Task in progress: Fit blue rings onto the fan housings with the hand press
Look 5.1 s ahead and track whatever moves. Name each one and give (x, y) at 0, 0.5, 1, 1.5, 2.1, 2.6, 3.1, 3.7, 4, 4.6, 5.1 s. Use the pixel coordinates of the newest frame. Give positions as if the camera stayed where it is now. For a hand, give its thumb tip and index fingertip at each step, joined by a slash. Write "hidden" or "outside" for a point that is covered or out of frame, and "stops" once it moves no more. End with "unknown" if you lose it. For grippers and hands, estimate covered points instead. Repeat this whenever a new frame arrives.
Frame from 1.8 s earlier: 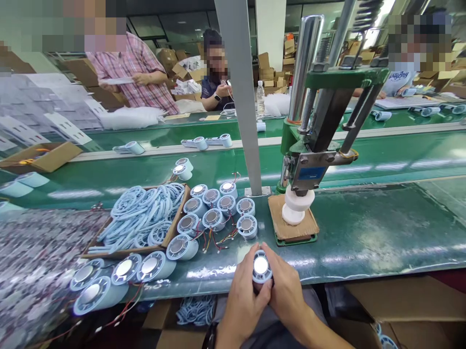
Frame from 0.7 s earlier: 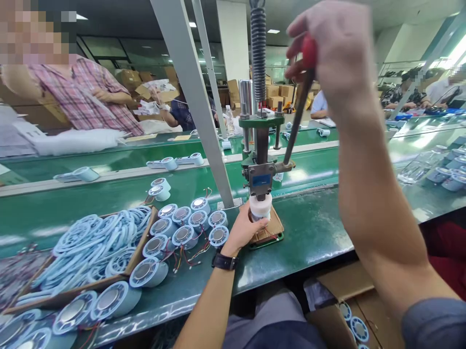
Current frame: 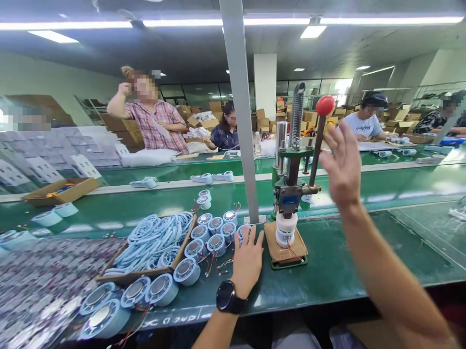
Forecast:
blue fan housing with wires: (285, 234) (291, 231) (360, 229) stops
blue fan housing with wires: (242, 250) (242, 250) (242, 250) (242, 250) (256, 257) (256, 253) (255, 249) (261, 273) (267, 281) (265, 273) (265, 273)
blue spoked ring: hidden hidden hidden hidden hidden hidden hidden (130, 244) (243, 288) (250, 292) (252, 301)
blue fan housing with wires: hidden hidden hidden hidden hidden (233, 268) (223, 256) stops
left hand: (259, 247)/(265, 232) (241, 241)/(256, 234) (249, 239)/(256, 233) (221, 190)/(218, 186) (223, 195)/(222, 187) (227, 277)/(243, 260) (162, 237)/(161, 231) (151, 238)/(153, 241) (239, 300)/(245, 297) (254, 317)/(227, 277) (257, 333)/(216, 278)
right hand: (319, 159)/(338, 125) (288, 228)/(300, 210) (329, 201)/(332, 192) unknown

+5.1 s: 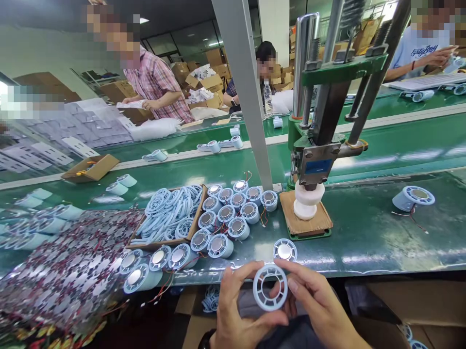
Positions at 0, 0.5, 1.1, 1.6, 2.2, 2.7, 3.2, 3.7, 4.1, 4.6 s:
press lever with red knob: (379, 73) (379, 73) (379, 73) (379, 73) (379, 73) (386, 53) (385, 55) stops
blue fan housing with wires: (285, 252) (285, 253) (283, 257) (283, 255) (285, 257) (307, 204) (306, 208) (306, 208) (332, 200) (365, 209)
blue spoked ring: (270, 287) (269, 285) (284, 253) (283, 251) (285, 255) hidden hidden hidden (333, 197) (370, 205)
blue fan housing with wires: (238, 228) (238, 228) (238, 228) (238, 228) (238, 228) (238, 228) (250, 232) (263, 236) stops
left hand: (277, 321)/(224, 266) (272, 316)/(221, 262) (285, 259)/(265, 233) (286, 261)/(265, 236) (288, 262)/(282, 239) (319, 207)/(313, 192) (242, 238)/(249, 219) (272, 238)/(269, 221) (192, 211)/(200, 206) (189, 228)/(198, 223)
right hand: (290, 278)/(271, 261) (291, 264)/(284, 235) (288, 264)/(292, 232) (288, 262)/(298, 228) (300, 266)/(285, 233) unknown

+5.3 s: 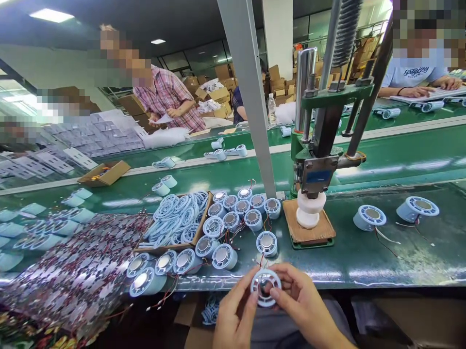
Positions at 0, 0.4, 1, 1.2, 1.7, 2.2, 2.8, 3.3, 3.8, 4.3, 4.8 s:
blue spoked ring: (266, 287) (264, 287) (262, 285) (214, 311) hidden hidden hidden hidden hidden hidden hidden
blue spoked ring: hidden hidden hidden hidden hidden hidden (249, 280) (256, 290) (255, 294) (229, 315) hidden
left hand: (255, 290)/(258, 269) (256, 292)/(246, 255) (267, 302)/(251, 267) (222, 327)/(214, 290) (198, 306)/(195, 299) (173, 203)/(168, 197) (240, 273)/(244, 265) (262, 309)/(247, 269) (264, 317)/(252, 270) (236, 318)/(231, 304) (148, 267)/(157, 261)
right hand: (266, 289)/(261, 272) (268, 292)/(261, 265) (270, 287)/(263, 264) (293, 259)/(290, 246) (282, 247)/(279, 237) (269, 255)/(261, 244) (258, 282)/(252, 260) (260, 288)/(255, 266) (266, 289)/(253, 272) (297, 252)/(290, 244) (286, 247)/(282, 241)

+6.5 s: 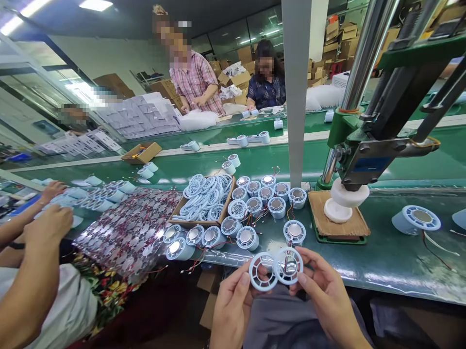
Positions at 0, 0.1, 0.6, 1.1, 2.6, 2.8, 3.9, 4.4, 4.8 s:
blue fan housing with wires: (294, 233) (294, 233) (294, 233) (294, 233) (296, 237) (304, 247) (301, 258) stops
blue spoked ring: (288, 266) (286, 267) (273, 282) (269, 284) (274, 284) (277, 280) (302, 255) stops
left hand: (251, 271)/(260, 259) (251, 270)/(259, 257) (237, 262)/(235, 261) (268, 299)/(259, 270) (287, 308)/(266, 265) (288, 301)/(272, 259) (304, 269)/(303, 242) (308, 268)/(307, 242) (303, 269)/(304, 241)
right hand: (299, 270)/(294, 250) (295, 273)/(290, 253) (282, 300)/(276, 267) (276, 302)/(274, 269) (294, 247)/(288, 225) (305, 260)/(302, 230) (310, 272)/(312, 234) (312, 271)/(311, 233) (310, 271)/(307, 232)

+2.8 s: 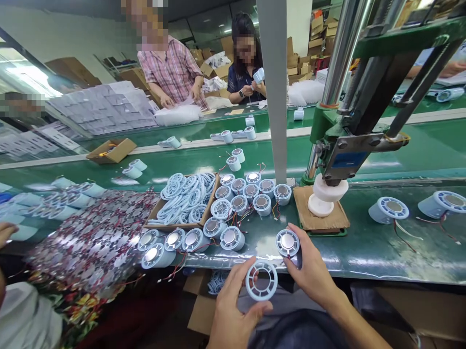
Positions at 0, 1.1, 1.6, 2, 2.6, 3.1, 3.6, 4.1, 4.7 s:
press lever with red knob: (422, 82) (422, 82) (422, 82) (422, 82) (422, 82) (436, 30) (444, 30) (452, 30) (452, 30)
blue fan housing with wires: (288, 243) (285, 254) (286, 254) (287, 254) (286, 253) (323, 205) stops
blue fan housing with wires: (232, 238) (232, 238) (232, 238) (232, 238) (232, 238) (232, 238) (232, 238) (231, 239) (260, 227)
blue spoked ring: (261, 280) (287, 248) (288, 248) (288, 249) (287, 251) hidden hidden hidden hidden
left hand: (271, 300)/(255, 259) (288, 265)/(287, 238) (291, 264)/(290, 238) (287, 265)/(288, 237) (289, 259)/(284, 233) (334, 207)/(329, 189) (336, 215)/(316, 179) (230, 255)/(240, 228) (177, 200)/(172, 193)
right hand: (289, 255)/(285, 227) (294, 267)/(295, 230) (296, 266)/(294, 229) (294, 266)/(291, 228) (314, 256)/(296, 221) unknown

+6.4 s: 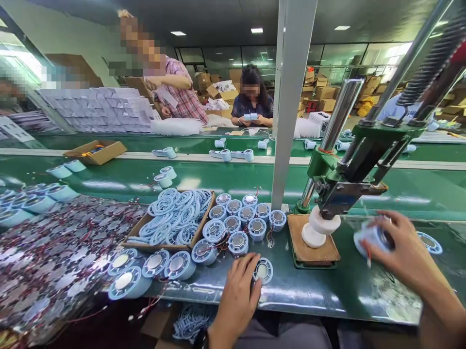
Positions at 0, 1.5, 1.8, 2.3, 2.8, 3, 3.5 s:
blue fan housing with wires: (262, 271) (293, 278) (293, 278) (289, 279) (286, 288) stops
blue spoked ring: hidden (283, 318) (281, 316) (271, 314) (286, 285) stops
left hand: (257, 273)/(262, 254) outside/(251, 286) outside/(270, 286) (280, 345)/(262, 289) (291, 297)/(282, 270) (287, 295)/(282, 269) (289, 296)/(287, 268)

